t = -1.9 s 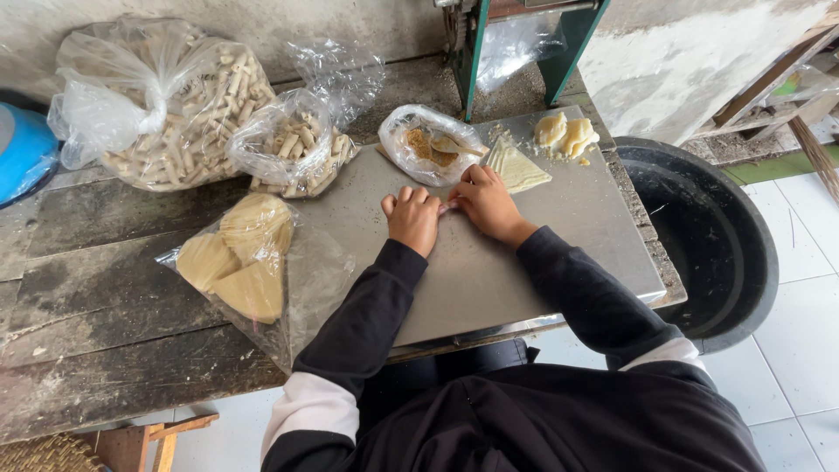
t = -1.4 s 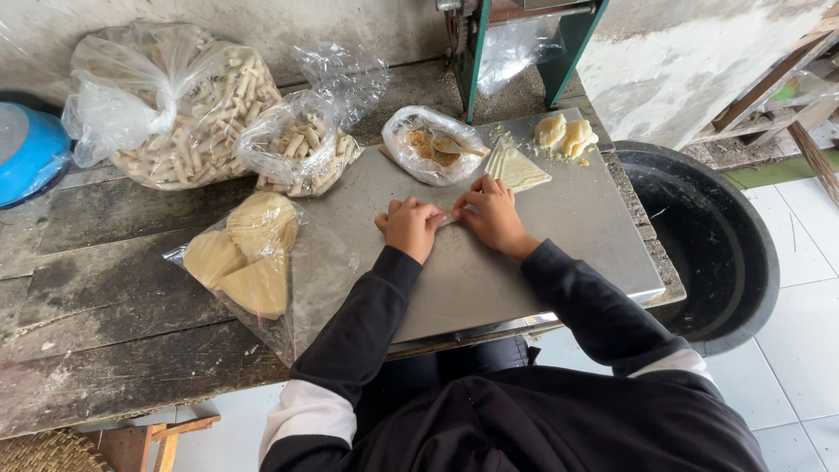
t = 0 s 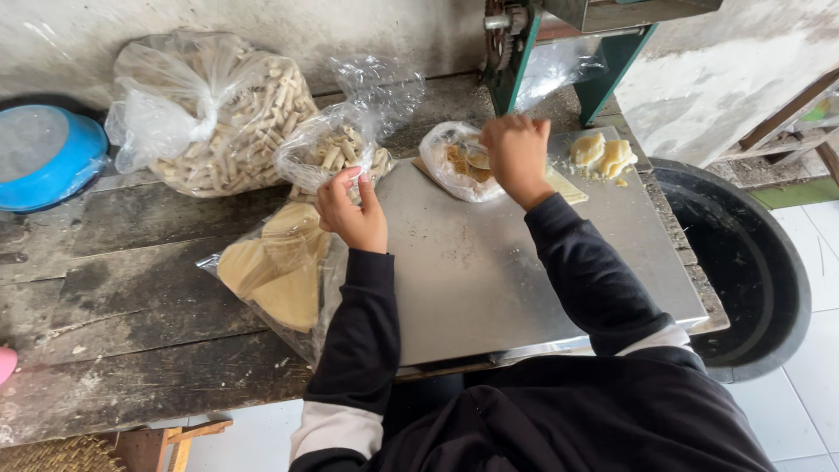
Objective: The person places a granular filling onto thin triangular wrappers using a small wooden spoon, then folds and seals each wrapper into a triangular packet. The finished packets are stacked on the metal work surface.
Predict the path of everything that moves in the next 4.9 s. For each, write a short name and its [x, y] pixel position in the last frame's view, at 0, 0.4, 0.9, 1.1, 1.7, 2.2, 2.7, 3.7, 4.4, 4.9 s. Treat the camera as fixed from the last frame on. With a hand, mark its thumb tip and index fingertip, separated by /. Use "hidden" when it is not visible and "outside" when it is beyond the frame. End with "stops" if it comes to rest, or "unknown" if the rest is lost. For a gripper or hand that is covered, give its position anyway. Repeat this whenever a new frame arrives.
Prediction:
thin triangular wrapper: hidden hidden hidden hidden [557, 177] [499, 216] [507, 213] [502, 235] [499, 236] [489, 235]
left hand: [364, 178]/[356, 172] [349, 186]/[317, 183] [384, 190]/[358, 178] [443, 194]/[432, 180] [521, 218]/[526, 209] [482, 215]/[478, 228] [488, 213]/[478, 210] [492, 248]/[491, 232] [491, 239]/[487, 218] [468, 244]/[454, 239]
right hand: [482, 141]/[482, 141] [358, 138]/[352, 119] [453, 226]/[449, 229] [512, 191]/[510, 181] [570, 162]/[568, 160] [508, 178]/[517, 170] [499, 181]/[512, 170] [487, 154]/[478, 147] [508, 156]/[501, 153] [525, 159]/[515, 156]

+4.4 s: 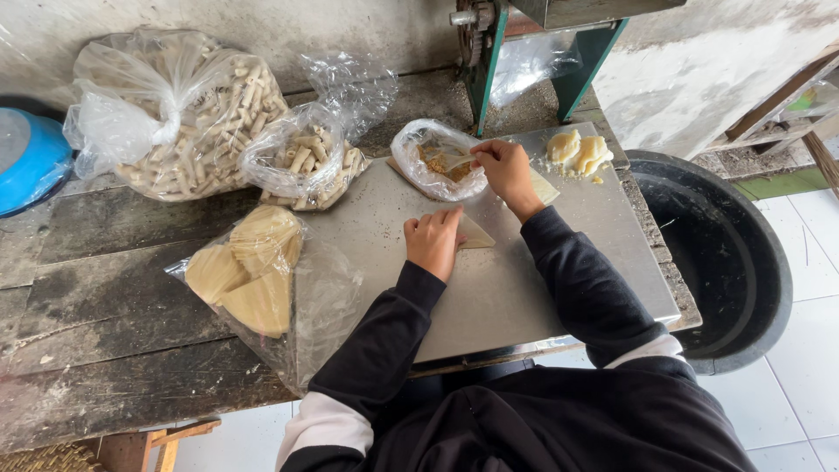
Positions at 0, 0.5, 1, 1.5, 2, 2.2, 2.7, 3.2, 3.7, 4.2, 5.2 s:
small wooden spoon: [464, 161] [463, 161] [474, 223] [485, 224] [450, 162] [447, 168] stops
thin triangular wrapper: [472, 233] [462, 232] [464, 228] [459, 228] [460, 227] [458, 226] [459, 226] [456, 221] [453, 219] [453, 229] [451, 222]
left hand: [464, 236]/[459, 216] [441, 242]/[427, 238] [442, 247]/[429, 241] [439, 249]/[428, 243] [436, 248]/[432, 246] [431, 244]/[432, 244] [450, 244]/[450, 236] [448, 244]/[454, 238] [456, 237]/[453, 235] [451, 227]/[441, 225] [449, 224]/[441, 223]
right hand: [478, 152]/[472, 149] [494, 155]/[485, 153] [504, 223]/[496, 217] [523, 231]/[511, 224] [471, 162]/[472, 144] [484, 199]/[493, 188] [482, 233]/[488, 227] [469, 237]/[463, 228] [465, 237]/[460, 230] [456, 227]/[462, 220] [462, 222]/[460, 215]

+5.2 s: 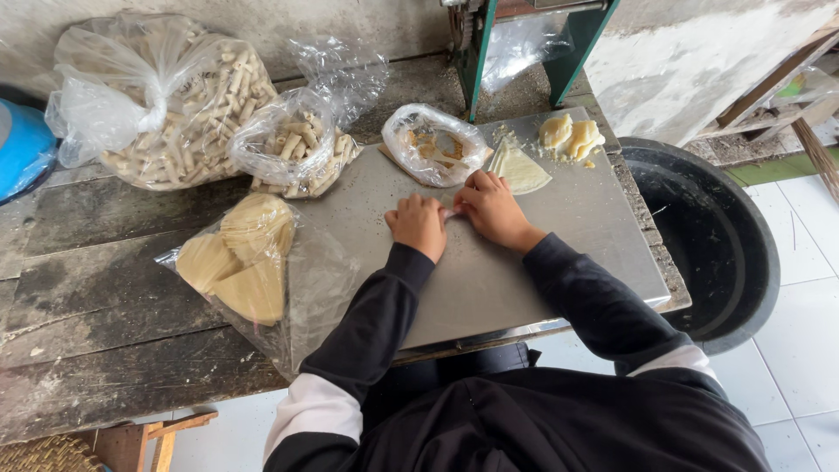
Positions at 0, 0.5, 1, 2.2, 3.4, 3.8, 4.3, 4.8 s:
small wooden spoon: [447, 160] [447, 160] [447, 160] [447, 160] [445, 153] [466, 131] [461, 129] [467, 139]
thin triangular wrapper: hidden hidden hidden [519, 158] [476, 205] stops
left hand: [447, 214]/[440, 213] [444, 216]/[439, 213] [436, 194]/[426, 191] [501, 188]/[510, 170] [412, 142]/[376, 142] [420, 127]/[407, 115] [461, 208]/[441, 204] [459, 212]/[450, 210]
right hand: [460, 212]/[459, 205] [456, 208]/[456, 198] [447, 191]/[458, 189] [532, 150]/[534, 147] [456, 168]/[459, 158] [484, 141]/[485, 138] [481, 133]/[477, 126] [490, 137]/[485, 133]

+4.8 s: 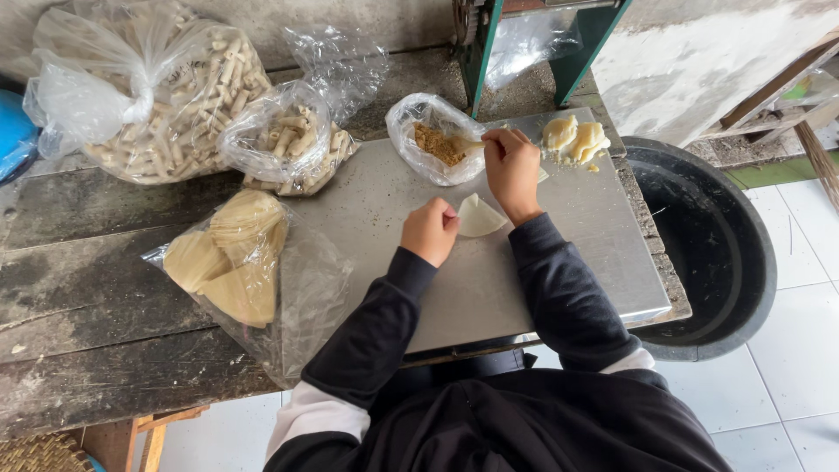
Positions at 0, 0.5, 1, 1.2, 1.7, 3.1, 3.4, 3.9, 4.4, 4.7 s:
small wooden spoon: [469, 143] [473, 142] [472, 144] [477, 139] [470, 208] [471, 145] [467, 193] [456, 148] stops
thin triangular wrapper: [477, 218] [455, 222] stops
left hand: [458, 217]/[449, 216] [428, 227]/[437, 215] [431, 224]/[418, 218] [430, 226]/[421, 222] [427, 224]/[421, 214] [427, 225]/[421, 213] [426, 225]/[421, 213] [430, 218]/[426, 213] [440, 227]/[429, 214] [442, 227]/[433, 213]
right hand: [493, 141]/[488, 137] [499, 137]/[491, 134] [498, 136]/[488, 134] [503, 134]/[493, 130] [507, 204]/[498, 199] [506, 136]/[496, 134] [506, 184]/[497, 178] [517, 188]/[505, 180] [476, 231]/[487, 219] [476, 228]/[485, 222]

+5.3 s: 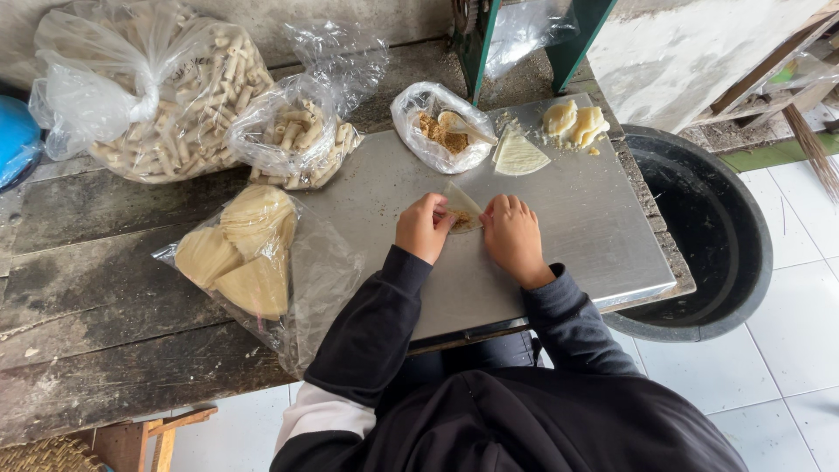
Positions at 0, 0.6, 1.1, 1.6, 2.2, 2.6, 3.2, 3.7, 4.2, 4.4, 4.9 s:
left hand: [453, 216]/[445, 202] [452, 215]/[444, 202] [451, 216]/[444, 201] [447, 233]/[449, 221] [451, 205]/[445, 200] [452, 215]/[447, 212] [452, 207]/[445, 204] [448, 198]/[441, 198] [456, 213]/[452, 215] [453, 225]/[446, 226] [449, 188]/[446, 187]
right hand: [483, 216]/[491, 212] [465, 222]/[463, 205] [465, 223]/[458, 207] [465, 225]/[456, 219] [457, 208]/[463, 203] [463, 214]/[465, 208] [459, 205]/[465, 200] [459, 198]/[466, 191] [467, 208]/[471, 203] [468, 217]/[475, 210] [474, 169]/[483, 169]

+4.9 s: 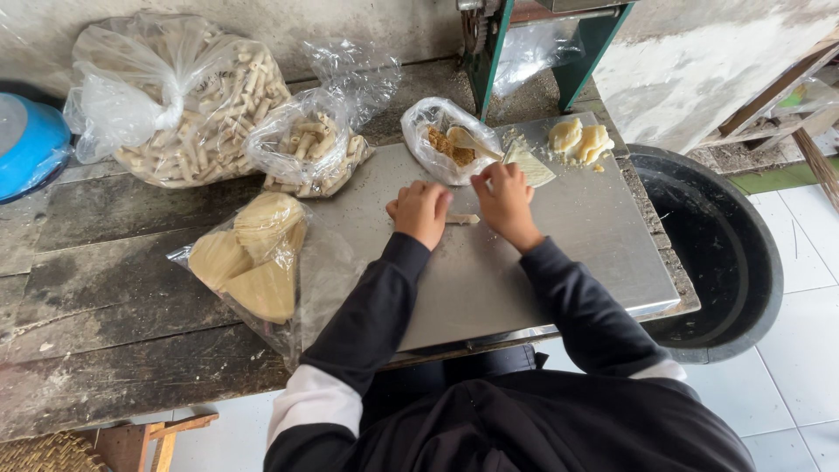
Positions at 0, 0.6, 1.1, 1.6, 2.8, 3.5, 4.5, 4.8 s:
small wooden spoon: [473, 143] [473, 143] [473, 143] [473, 143] [475, 137] [483, 145] [479, 222] [491, 219]
thin triangular wrapper: [458, 219] [458, 214] [426, 182] hidden hidden hidden hidden hidden
thin triangular wrapper: hidden hidden hidden [520, 156] [473, 222] [466, 222] stops
left hand: [448, 198]/[446, 197] [462, 217]/[449, 215] [427, 184]/[425, 183] [260, 141]/[228, 135] [453, 224]/[446, 217] [447, 226]/[442, 219] stops
right hand: [473, 180]/[482, 180] [514, 156]/[519, 161] [524, 160]/[526, 159] [532, 129]/[533, 130] [488, 144]/[484, 137] [500, 139]/[491, 141] [518, 238]/[493, 220] [524, 234]/[504, 218]

